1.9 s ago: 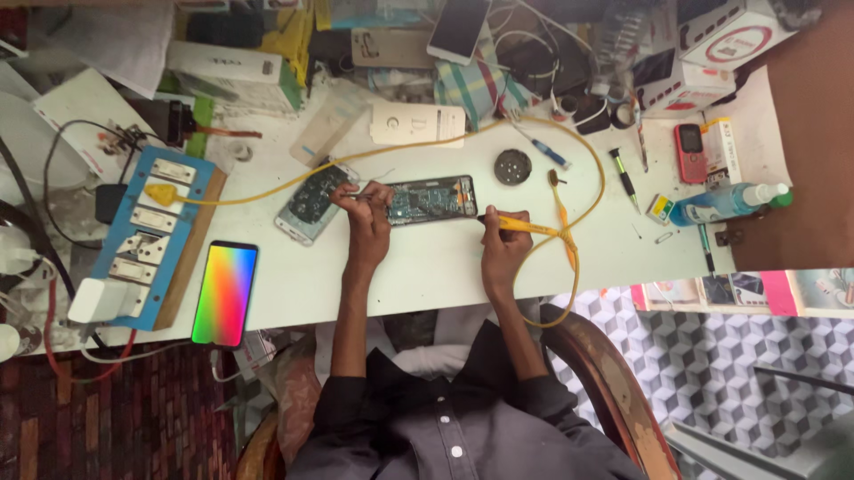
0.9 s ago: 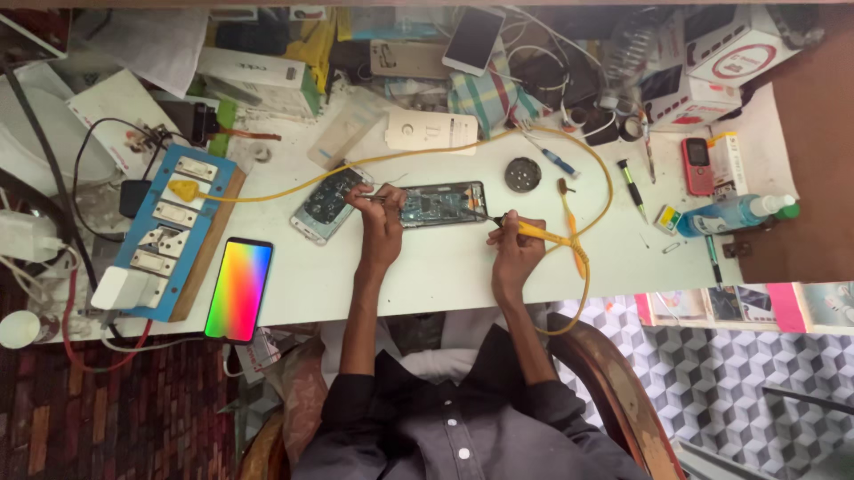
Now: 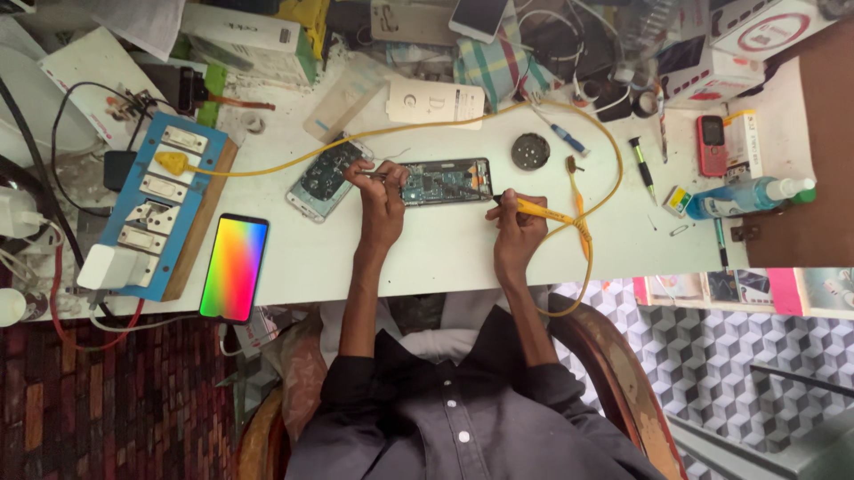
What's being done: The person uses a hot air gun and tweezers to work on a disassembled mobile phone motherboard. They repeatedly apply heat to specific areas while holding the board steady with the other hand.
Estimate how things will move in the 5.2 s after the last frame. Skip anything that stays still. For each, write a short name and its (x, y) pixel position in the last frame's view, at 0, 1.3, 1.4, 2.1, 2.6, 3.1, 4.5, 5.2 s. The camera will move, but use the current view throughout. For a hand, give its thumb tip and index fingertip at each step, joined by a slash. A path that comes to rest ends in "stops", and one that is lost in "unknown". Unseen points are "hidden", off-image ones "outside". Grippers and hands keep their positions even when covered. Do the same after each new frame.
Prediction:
yellow soldering iron: (528, 207) (496, 198) (493, 202) (534, 209) (547, 210) (526, 208) (507, 221) (513, 217)
right hand: (512, 192)/(510, 199) (473, 183)/(486, 193) (476, 184)/(483, 195) (526, 199)/(525, 195) (544, 197)/(532, 199) (518, 197)/(508, 199) (492, 211)/(495, 209) (500, 204)/(500, 207)

